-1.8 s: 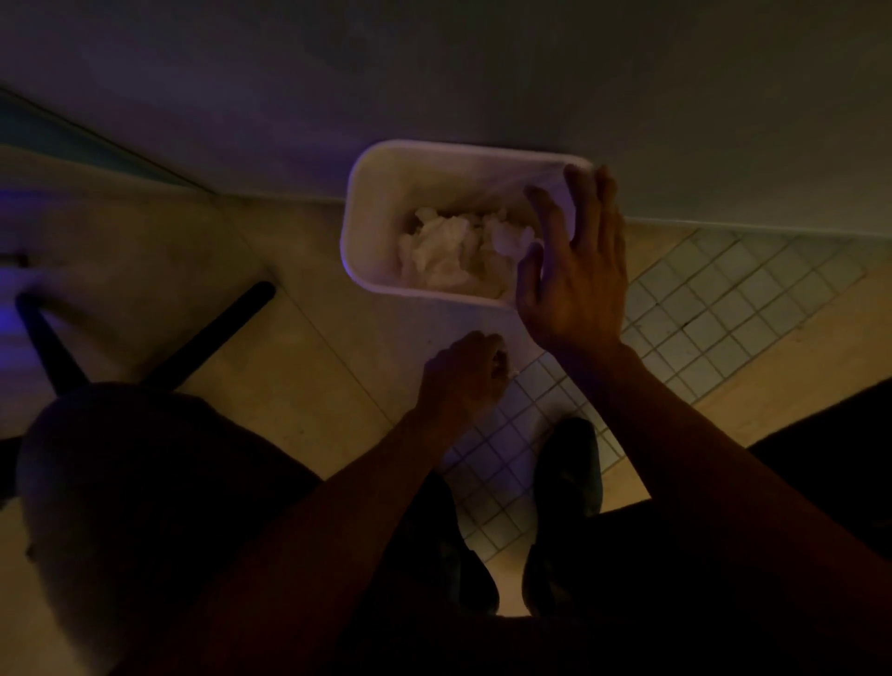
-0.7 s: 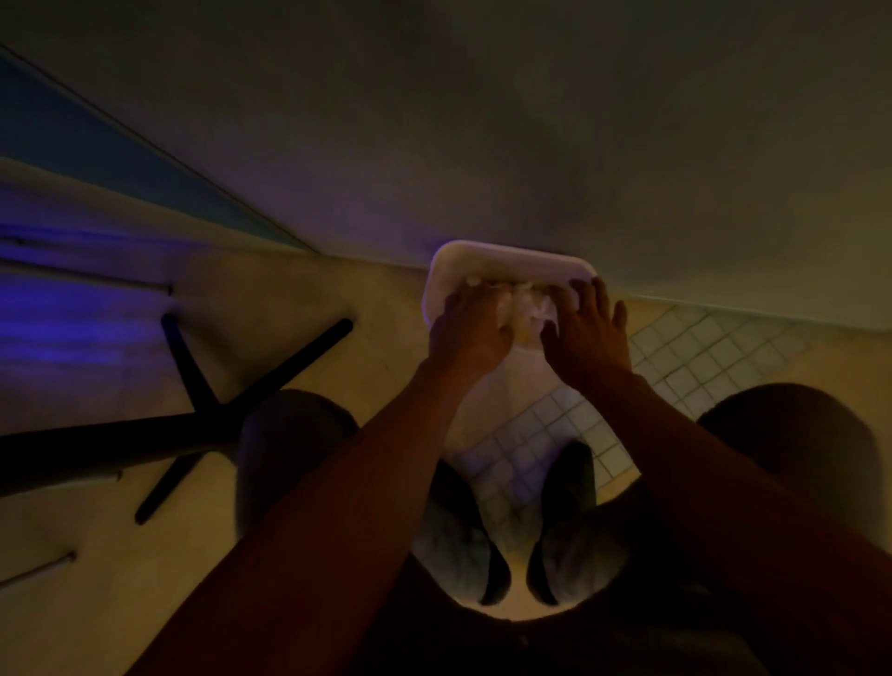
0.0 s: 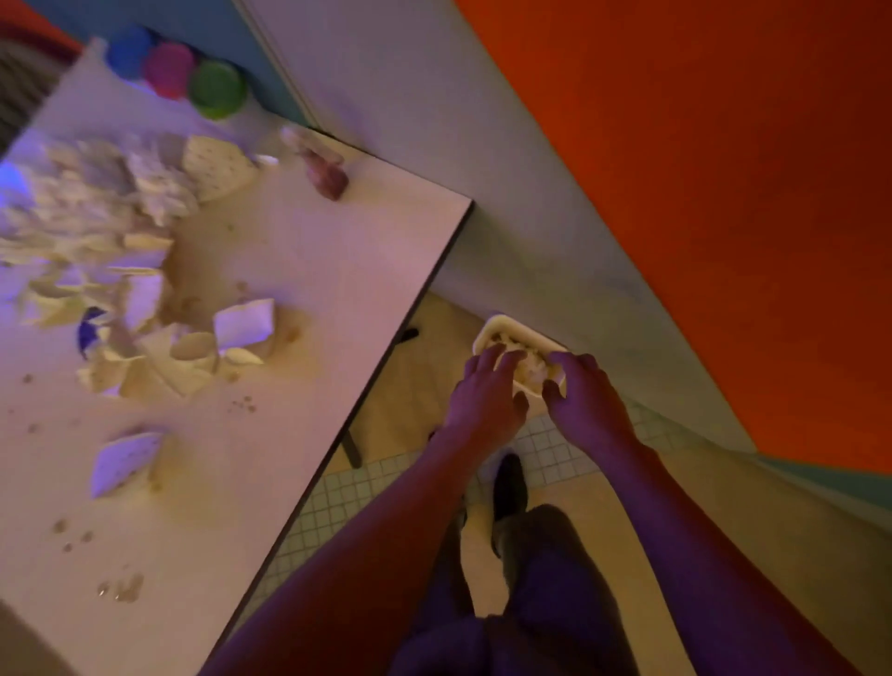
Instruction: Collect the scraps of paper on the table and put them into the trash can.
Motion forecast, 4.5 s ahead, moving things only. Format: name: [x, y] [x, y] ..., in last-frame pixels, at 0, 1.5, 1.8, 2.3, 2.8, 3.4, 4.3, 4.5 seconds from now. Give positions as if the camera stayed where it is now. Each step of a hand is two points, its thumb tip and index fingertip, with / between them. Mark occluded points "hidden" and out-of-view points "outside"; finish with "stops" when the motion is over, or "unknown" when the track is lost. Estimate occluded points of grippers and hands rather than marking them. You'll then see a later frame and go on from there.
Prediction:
bunch of crumpled white tissues: [84, 209] [84, 209] [84, 209] [84, 209] [84, 209] [85, 220] [44, 218] [90, 219]
bunch of crumpled white tissues: [160, 188] [160, 188] [160, 188] [159, 200] [171, 211] [162, 207] [157, 232] [164, 219]
left hand: [520, 395]/[519, 350] [32, 341]/[9, 313] [56, 317]/[41, 299] [86, 300]/[80, 288] [11, 286]/[10, 258] [99, 232]/[80, 238] [31, 220]/[25, 215] [89, 224]/[66, 225]
right hand: [546, 384]/[547, 355] [117, 268]/[107, 231] [118, 246]/[105, 211] [126, 218]/[107, 172] [141, 222]/[118, 179] [119, 172]/[123, 186] [120, 230]/[129, 205] [124, 220]/[130, 200]

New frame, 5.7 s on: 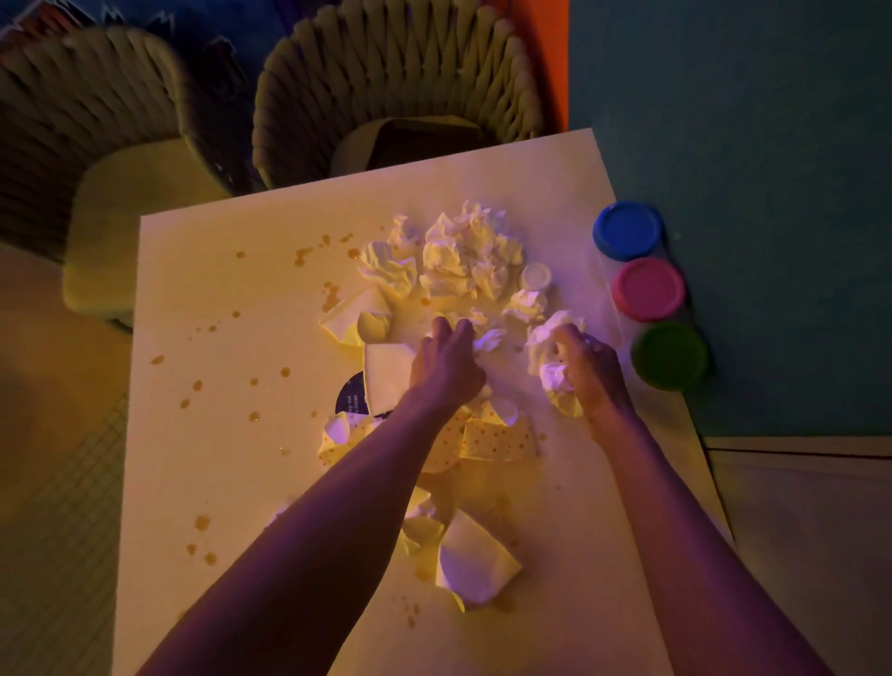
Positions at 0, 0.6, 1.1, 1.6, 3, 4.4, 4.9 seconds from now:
bunch of crumpled white tissues: [481, 339] [484, 340] [483, 375] [476, 354] [410, 240] [453, 269] [434, 281]
bunch of crumpled white tissues: [553, 357] [520, 305] [515, 311] [518, 329] [481, 290] [501, 263] [501, 261]
left hand: [463, 364]/[466, 339] [480, 340]/[477, 317] [479, 393]/[472, 367] [477, 377]/[473, 353] [411, 264]/[411, 218] [447, 288]/[441, 265] [435, 307]/[422, 290]
right hand: [555, 326]/[546, 356] [516, 307]/[522, 268] [520, 319]/[522, 299] [519, 342]/[531, 322] [483, 303]/[489, 277] [499, 258]/[504, 246] [500, 267]/[500, 257]

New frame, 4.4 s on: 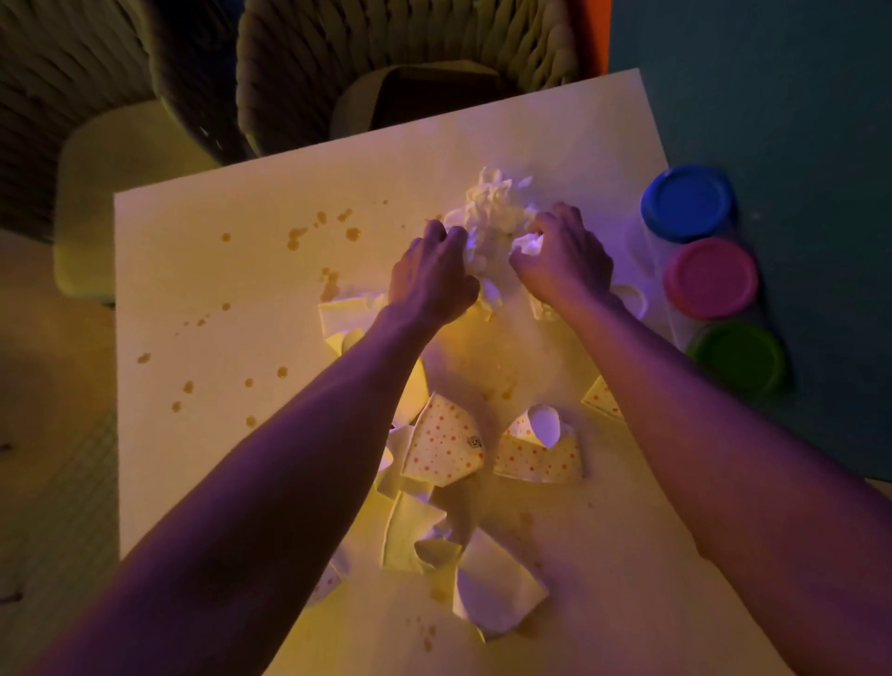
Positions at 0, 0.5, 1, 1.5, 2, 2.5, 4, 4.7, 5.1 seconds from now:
bunch of crumpled white tissues: [471, 258] [450, 278] [460, 359] [445, 392] [465, 372] [462, 354] [449, 285] [442, 246] [450, 259]
bunch of crumpled white tissues: [530, 251] [530, 250] [536, 356] [552, 381] [545, 407] [524, 380] [507, 251] [502, 237] [501, 234]
left hand: [464, 281]/[458, 252] [451, 310]/[436, 288] [459, 395]/[440, 368] [458, 438]/[439, 406] [482, 416]/[479, 385] [486, 380]/[471, 360] [444, 298]/[443, 273] [437, 262]/[429, 228] [440, 276]/[435, 244]
right hand: [527, 244]/[531, 228] [528, 257]/[527, 243] [510, 342]/[523, 334] [524, 363]/[534, 370] [496, 377]/[484, 375] [501, 356]/[496, 360] [497, 251]/[502, 236] [480, 227]/[499, 145] [481, 217]/[494, 198]

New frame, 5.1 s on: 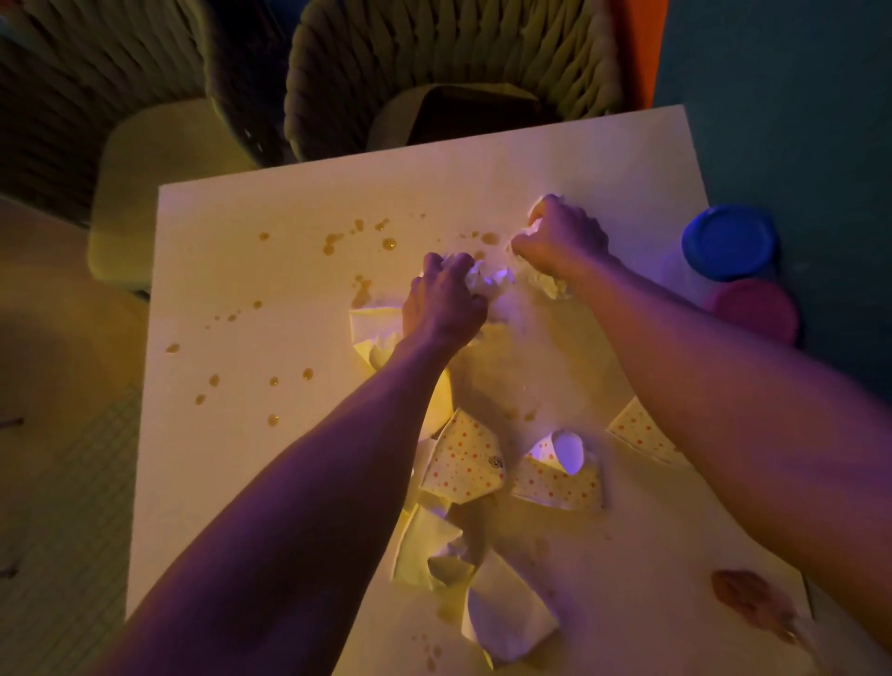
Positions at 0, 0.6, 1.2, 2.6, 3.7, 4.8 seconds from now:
bunch of crumpled white tissues: [485, 280] [480, 325] [514, 491] outside [617, 616] [613, 668]
bunch of crumpled white tissues: [538, 259] [550, 338] [574, 603] outside [622, 647] outside
left hand: [474, 297]/[472, 264] [486, 343]/[481, 308] [501, 538]/[507, 486] outside [612, 639]/[624, 624] outside
right hand: [520, 241]/[533, 223] [516, 317]/[543, 299] [532, 574]/[567, 549] outside [614, 632]/[621, 634] outside

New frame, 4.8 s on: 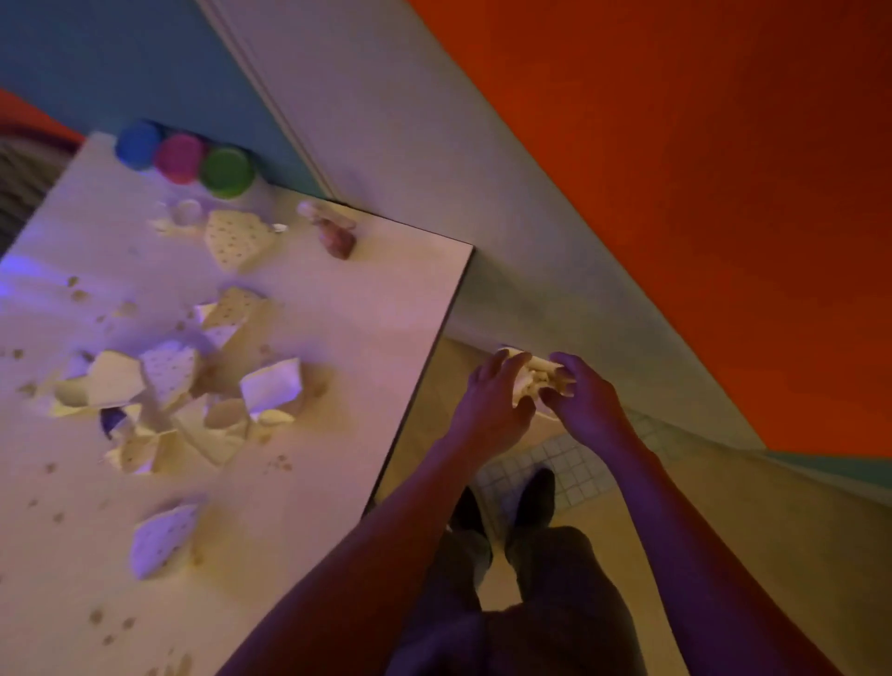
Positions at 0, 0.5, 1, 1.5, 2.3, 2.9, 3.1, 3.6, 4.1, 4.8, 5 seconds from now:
crushed plain paper cup: [212, 426] [212, 426] [212, 426] [212, 426] [188, 416] [107, 539] [134, 551] [142, 553] [152, 532] [127, 490] [119, 448]
flattened white paper cup: [272, 389] [272, 389] [272, 389] [272, 389] [270, 394] [230, 411] [187, 406] [171, 377] [184, 382] [208, 379] [220, 374]
flattened polka-dot paper cup: [163, 538] [163, 538] [163, 538] [163, 538] [163, 538] [178, 522] [198, 532] [196, 635] [210, 601] [228, 553] [221, 523]
flattened polka-dot paper cup: [170, 371] [170, 371] [170, 371] [170, 371] [170, 371] [170, 371] [170, 371] [170, 371] [159, 360] [185, 369] [197, 368]
left hand: [525, 403]/[524, 357] [363, 426]/[351, 372] [224, 491]/[192, 454] [192, 445]/[147, 443] [196, 410]/[147, 422] [102, 522]/[110, 530] [119, 538]/[118, 562] [137, 552]/[140, 566] [144, 531]/[155, 538] [117, 493]/[136, 497] [103, 458]/[132, 465]
right hand: [541, 395]/[548, 360] [421, 378]/[414, 340] [275, 407]/[277, 363] [266, 391]/[267, 352] [266, 391]/[264, 357] [222, 391]/[214, 384] [182, 387]/[162, 375] [158, 372]/[156, 339] [157, 380]/[155, 352] [195, 375]/[192, 366] [212, 366]/[204, 354]

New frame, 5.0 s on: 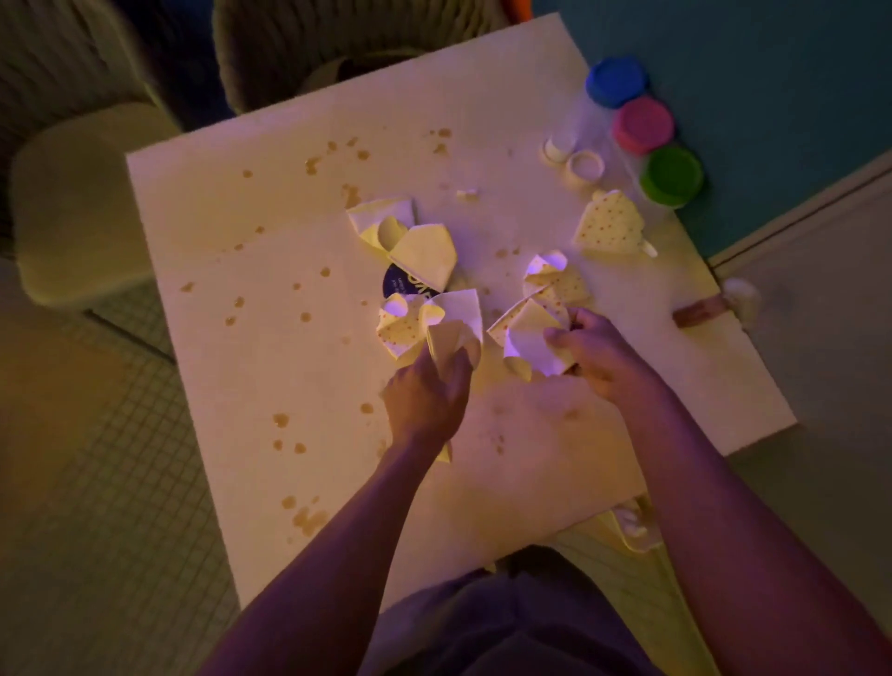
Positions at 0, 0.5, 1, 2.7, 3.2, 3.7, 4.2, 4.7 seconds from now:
crushed plain paper cup: [453, 344] [694, 426] outside [643, 502] [638, 495] [645, 503] stops
flattened white paper cup: [537, 342] [692, 465] outside hidden hidden [626, 506] stops
flattened polka-dot paper cup: [442, 449] [590, 500] [741, 654] hidden hidden hidden hidden hidden
flattened polka-dot paper cup: [519, 315] [732, 437] outside hidden hidden [662, 518] [662, 518] hidden
left hand: [456, 354]/[445, 361] [667, 419]/[637, 417] [884, 626]/[821, 599] [631, 494]/[634, 472] [622, 492]/[627, 467] [630, 502]/[638, 467] [677, 548]/[686, 511] [755, 604]/[771, 543]
right hand: [544, 336]/[545, 319] [707, 458]/[714, 445] outside/[863, 670] unknown

